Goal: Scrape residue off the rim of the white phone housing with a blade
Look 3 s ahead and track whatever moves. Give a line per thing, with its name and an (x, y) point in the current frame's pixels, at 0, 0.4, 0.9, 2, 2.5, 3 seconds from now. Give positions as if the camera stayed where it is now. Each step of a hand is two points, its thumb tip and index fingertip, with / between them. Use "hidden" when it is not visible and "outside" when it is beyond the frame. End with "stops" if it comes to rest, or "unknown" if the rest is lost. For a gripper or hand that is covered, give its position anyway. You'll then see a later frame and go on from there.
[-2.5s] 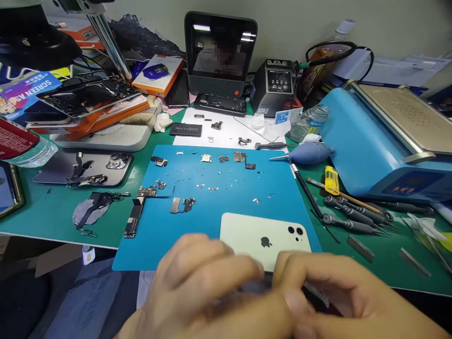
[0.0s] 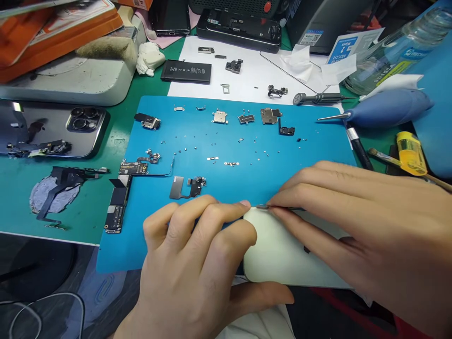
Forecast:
white phone housing: (304, 247) (313, 251) (314, 260) (306, 249) (302, 246) (302, 244)
left hand: (303, 275)/(252, 233) (266, 266)/(243, 196) (260, 212)/(256, 197) (277, 274)/(242, 242) (280, 280)/(239, 249) (278, 270)/(242, 248)
right hand: (277, 210)/(276, 221) (277, 203)/(269, 214) (277, 207)/(270, 212) (293, 217)/(279, 212) (282, 205)/(273, 207) (276, 200)/(268, 204)

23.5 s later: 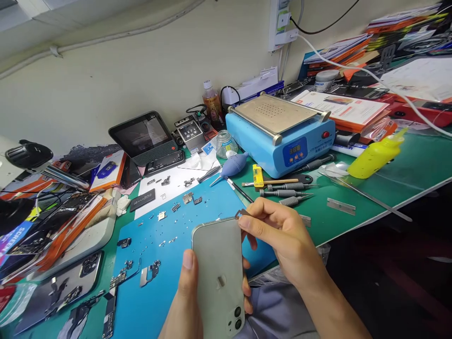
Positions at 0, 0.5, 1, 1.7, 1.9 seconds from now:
white phone housing: (219, 281) (216, 290) (217, 303) (214, 307) (214, 306)
thin dark razor blade: (241, 215) (241, 220) (245, 231) (240, 232) (239, 232)
left hand: (194, 237)/(245, 266) (190, 247)/(241, 267) (186, 258)/(247, 281) (179, 262)/(236, 265) (184, 265)/(235, 270)
right hand: (237, 213)/(247, 231) (238, 221)/(239, 230) (242, 230)/(245, 243) (237, 231)/(243, 245) (236, 233)/(241, 245)

